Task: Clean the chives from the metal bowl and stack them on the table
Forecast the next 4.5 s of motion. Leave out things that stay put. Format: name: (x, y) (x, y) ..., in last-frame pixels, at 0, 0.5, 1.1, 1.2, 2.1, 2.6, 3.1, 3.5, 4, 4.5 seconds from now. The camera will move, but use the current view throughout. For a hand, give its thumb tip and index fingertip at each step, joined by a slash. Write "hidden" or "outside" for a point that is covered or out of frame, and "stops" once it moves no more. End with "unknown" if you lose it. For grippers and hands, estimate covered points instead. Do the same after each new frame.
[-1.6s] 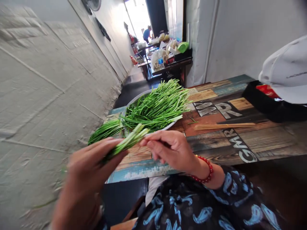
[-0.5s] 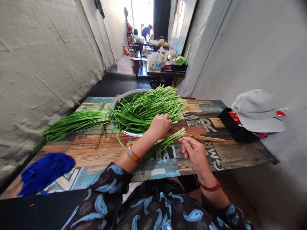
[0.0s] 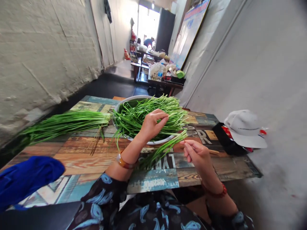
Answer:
bunch of green chives on a bamboo skewer: (167, 147) (160, 136) (158, 136) (158, 136) (159, 136) (161, 134) (161, 135) (165, 137) (173, 141) (178, 145)
left hand: (169, 118)/(170, 120) (167, 117)/(168, 119) (164, 115)/(166, 119) (164, 115)/(167, 118) (169, 120)/(168, 123) (174, 125)/(173, 130) (176, 126)/(173, 133) (180, 131)/(176, 137) (168, 120)/(169, 120) (175, 137)/(174, 137)
right hand: (184, 143)/(180, 144) (175, 133)/(170, 133) (176, 131)/(170, 129) (176, 132)/(170, 129) (178, 131)/(172, 132) (175, 130)/(172, 134) (181, 131)/(176, 132) (183, 132)/(177, 133) (194, 138)/(188, 139) (199, 145)/(193, 144)

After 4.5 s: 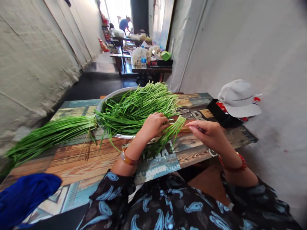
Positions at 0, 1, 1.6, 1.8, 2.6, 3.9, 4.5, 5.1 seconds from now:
bunch of green chives on a bamboo skewer: (170, 132) (161, 130) (159, 124) (161, 124) (162, 124) (161, 124) (161, 123) (160, 125)
left hand: (167, 125)/(167, 125) (161, 113)/(160, 114) (161, 108)/(160, 109) (162, 108)/(161, 109) (161, 107)/(162, 108) (161, 107)/(161, 110) (162, 109)/(163, 110) (164, 113)/(162, 125)
right hand: (191, 128)/(185, 128) (182, 123)/(174, 122) (180, 118)/(171, 116) (181, 117)/(171, 115) (181, 118)/(172, 115) (179, 119)/(170, 116) (177, 117)/(169, 117) (175, 117)/(171, 121)

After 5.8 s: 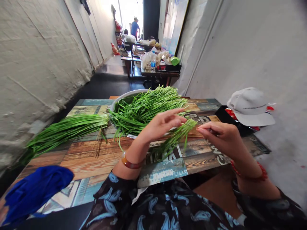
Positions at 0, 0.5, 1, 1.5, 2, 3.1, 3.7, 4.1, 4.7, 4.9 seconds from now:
bunch of green chives on a bamboo skewer: (180, 134) (179, 140) (181, 133) (178, 127) (176, 127) (175, 126) (175, 127) (174, 126) (171, 130) (172, 130)
left hand: (182, 120)/(185, 114) (173, 125)/(174, 127) (172, 123)/(172, 125) (176, 111)/(178, 111) (177, 111)/(178, 114) (175, 111)/(179, 116) (177, 113)/(172, 125) (178, 115)/(177, 118) (185, 122)/(182, 131) (187, 126)/(182, 132)
right hand: (199, 129)/(198, 133) (199, 136)/(198, 138) (201, 130)/(198, 133) (195, 124)/(189, 123) (193, 124)/(186, 122) (192, 124)/(185, 123) (191, 123)/(185, 124) (190, 121)/(184, 123) (188, 124)/(185, 126) (189, 124)/(185, 126)

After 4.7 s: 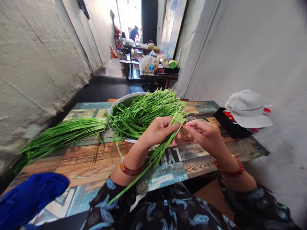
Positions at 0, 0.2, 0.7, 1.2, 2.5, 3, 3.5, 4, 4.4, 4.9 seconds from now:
bunch of green chives on a bamboo skewer: (170, 134) (171, 134) (179, 136) (184, 133) (181, 132) (176, 126) stops
left hand: (184, 126)/(181, 135) (186, 130)/(181, 137) (170, 116)/(171, 112) (172, 120)/(174, 122) (172, 114)/(172, 115) (174, 110)/(172, 112) (176, 111)/(175, 113) stops
right hand: (187, 128)/(184, 130) (188, 128)/(185, 130) (198, 133)/(195, 135) (200, 131)/(196, 135) (197, 129)/(194, 132) (189, 126)/(184, 124) (189, 125)/(182, 121) stops

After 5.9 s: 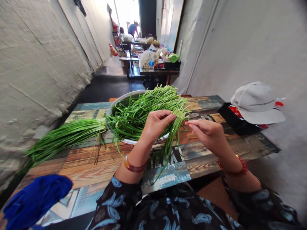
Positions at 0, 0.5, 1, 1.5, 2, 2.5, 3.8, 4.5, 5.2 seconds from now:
bunch of green chives on a bamboo skewer: (174, 129) (173, 131) (173, 132) (173, 132) (176, 135) (177, 135) (157, 90) (177, 136) (179, 132)
left hand: (179, 115)/(176, 121) (182, 121)/(183, 126) (181, 120)/(183, 125) (179, 114)/(183, 123) (184, 118)/(185, 128) (189, 126)/(185, 133) (115, 148)/(118, 142) (160, 111)/(160, 110) (157, 113)/(156, 112)
right hand: (191, 125)/(184, 126) (190, 126)/(184, 126) (189, 124)/(184, 125) (189, 125)/(182, 125) (188, 126)/(182, 128) (190, 127)/(185, 130) (207, 73)/(215, 100) (200, 128)/(197, 132) (194, 124)/(194, 130)

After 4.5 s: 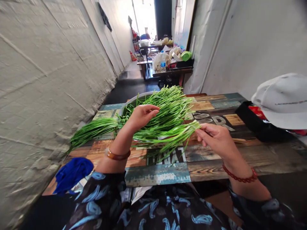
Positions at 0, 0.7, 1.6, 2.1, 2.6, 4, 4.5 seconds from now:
left hand: (159, 112)/(160, 111) (162, 113)/(161, 112) (161, 109)/(162, 107) (171, 117)/(168, 116) (171, 119)/(172, 119) (161, 111)/(162, 114) (162, 110)/(166, 111)
right hand: (194, 129)/(194, 134) (193, 125)/(193, 131) (196, 132)/(196, 137) (194, 132)/(194, 137) (191, 133)/(193, 138) (191, 136)/(191, 140) (184, 129)/(184, 134)

